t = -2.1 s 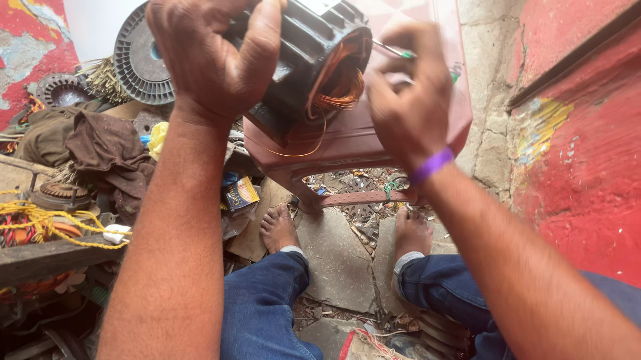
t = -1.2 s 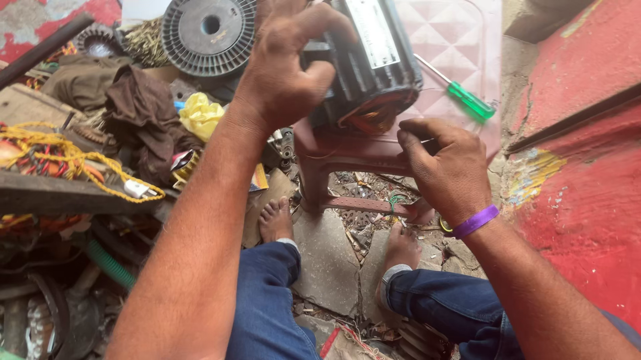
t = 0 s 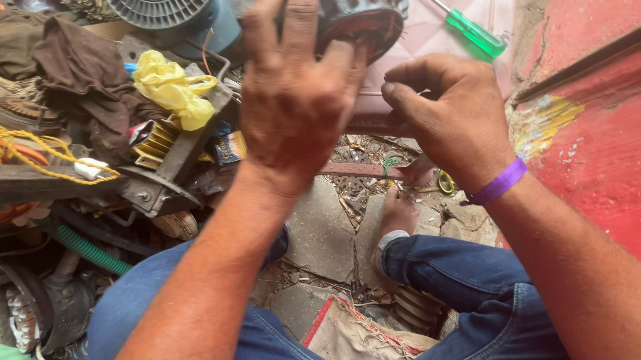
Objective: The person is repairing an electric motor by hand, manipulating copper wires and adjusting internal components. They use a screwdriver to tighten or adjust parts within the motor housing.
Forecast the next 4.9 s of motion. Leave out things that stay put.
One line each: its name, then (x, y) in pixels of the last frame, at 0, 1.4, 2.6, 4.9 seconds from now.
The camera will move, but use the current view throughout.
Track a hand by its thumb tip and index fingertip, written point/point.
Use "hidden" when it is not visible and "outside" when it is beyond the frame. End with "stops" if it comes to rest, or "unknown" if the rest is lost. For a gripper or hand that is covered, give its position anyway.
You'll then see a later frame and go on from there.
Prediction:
grey ribbed electric motor: (346, 18) (335, 29) (347, 18) hidden
thin copper wire strand: (381, 94) (369, 67) (398, 81) (322, 109)
left hand: (345, 54)/(333, 57) (358, 71)/(357, 46) (391, 89)/(387, 71) unknown
right hand: (389, 90)/(389, 86) (382, 73)/(377, 57) (410, 43)/(397, 56) (619, 19)/(566, 48)

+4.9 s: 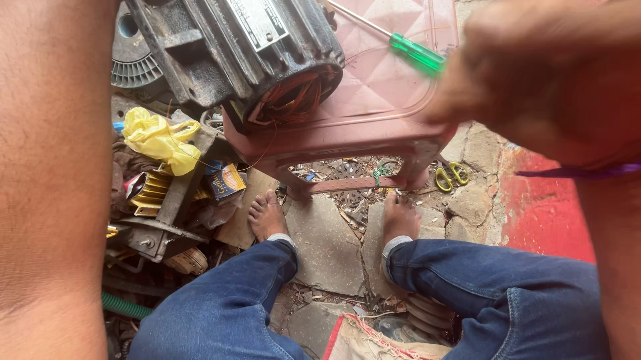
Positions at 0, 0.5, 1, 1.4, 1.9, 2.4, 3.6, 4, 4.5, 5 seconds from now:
grey ribbed electric motor: hidden hidden (234, 46) (218, 64) (221, 71) (240, 88) (242, 80) (241, 86) (241, 85) (231, 85)
right hand: (492, 49)/(453, 81) (469, 162)/(483, 167) (574, 60)/(540, 85) (525, 101)/(542, 30) (289, 129)/(283, 116) (282, 125)/(275, 117) (287, 123)/(277, 112) (293, 127)/(267, 115) (300, 130)/(269, 118) (316, 113)/(294, 117)

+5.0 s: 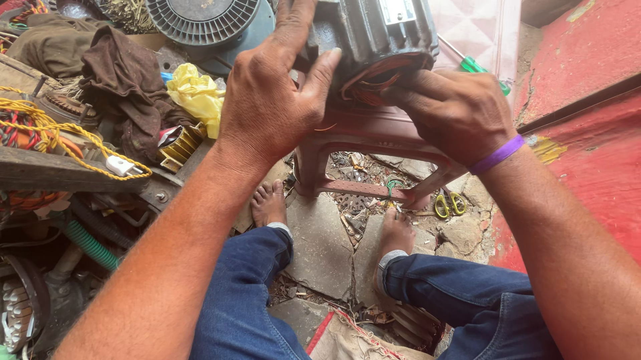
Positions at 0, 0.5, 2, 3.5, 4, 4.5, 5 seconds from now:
grey ribbed electric motor: (376, 42) (375, 41) (374, 43) (364, 49) (372, 48) (371, 48) (374, 58)
left hand: (334, 57)/outside (329, 48)/outside (351, 106)/(370, 95) (352, 98)/(351, 69) (327, 95)/(345, 91) (337, 108)/(323, 81) (345, 91)/(337, 53)
right hand: (410, 97)/(391, 95) (377, 104)/(367, 96) (396, 91)/(398, 84) (384, 96)/(394, 82) (395, 95)/(385, 89) (402, 99)/(431, 67) (400, 81)/(442, 20)

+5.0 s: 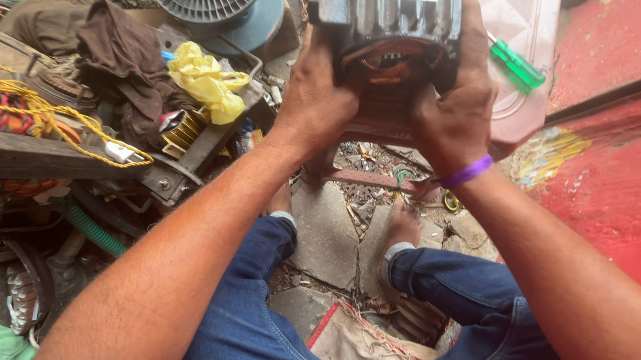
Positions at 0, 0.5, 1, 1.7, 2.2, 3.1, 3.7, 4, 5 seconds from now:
grey ribbed electric motor: (391, 40) (394, 25) (397, 27) (396, 41) (393, 39) (391, 47) (390, 44) (383, 36) (387, 21)
left hand: (357, 76)/(349, 34) (370, 77)/(346, 30) (347, 98)/(335, 13) (376, 89)/(387, 43) (372, 85)/(365, 69) (353, 71)/(362, 59) (349, 69)/(367, 59) (357, 78)/(362, 59) (365, 85)/(368, 62)
right hand: (417, 66)/outside (413, 79)/(463, 29) (403, 102)/(386, 87) (401, 95)/(418, 69) (409, 86)/(422, 64) (402, 88)/(414, 73) (396, 75)/(415, 68) (400, 81)/(412, 66) (407, 79)/(412, 65)

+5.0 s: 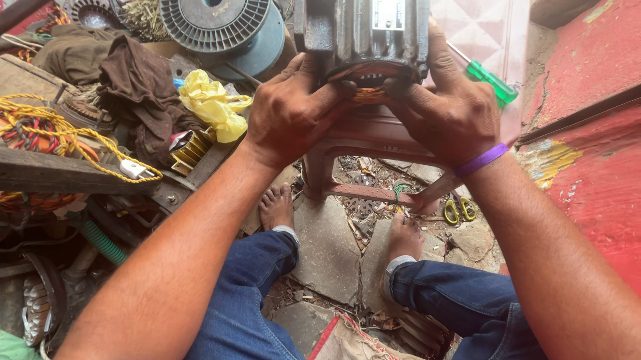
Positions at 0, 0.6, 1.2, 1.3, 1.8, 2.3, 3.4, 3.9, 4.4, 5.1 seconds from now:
grey ribbed electric motor: (369, 42) (368, 41) (379, 54) (388, 61) (406, 59) (409, 57) (389, 50) (370, 51) (367, 58) (357, 56)
left hand: (353, 98)/(354, 78) (347, 101)/(367, 93) (355, 75)/(331, 41) (352, 79)/(334, 47) (355, 77)/(346, 61) (360, 65)/(345, 66) (355, 76)/(337, 70) (358, 66)/(343, 66) (352, 69)/(334, 65) (358, 73)/(340, 59)
right hand: (391, 91)/(394, 79) (386, 97)/(381, 88) (383, 86)/(444, 13) (385, 93)/(428, 29) (389, 88)/(422, 40) (411, 70)/(417, 46) (383, 89)/(384, 74) (371, 86)/(385, 78) (376, 92)/(385, 80) (403, 94)/(371, 83)

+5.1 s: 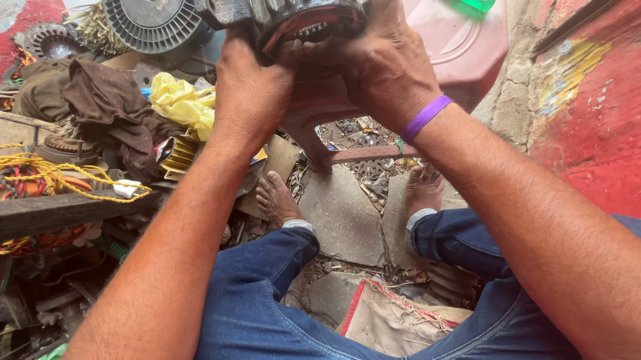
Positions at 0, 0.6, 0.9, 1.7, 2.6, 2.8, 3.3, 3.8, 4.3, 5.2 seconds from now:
grey ribbed electric motor: (295, 22) (299, 3) (289, 6) (288, 20) outside outside outside stops
left hand: (295, 43)/(275, 32) (304, 33)/(277, 20) (304, 25)/(281, 10) (289, 32)/(247, 18) (286, 34)/(238, 29) (288, 59)/(227, 28) (274, 146)/(278, 151) (217, 97)/(236, 113) (189, 82)/(209, 96) (205, 117)/(232, 124)
right hand: (349, 53)/(309, 50) (341, 40)/(381, 2) (343, 28)/outside (308, 46)/outside (321, 29)/outside (351, 44)/outside (319, 150)/(274, 118) (295, 80)/(272, 58) (283, 72)/(265, 56) (285, 106)/(272, 100)

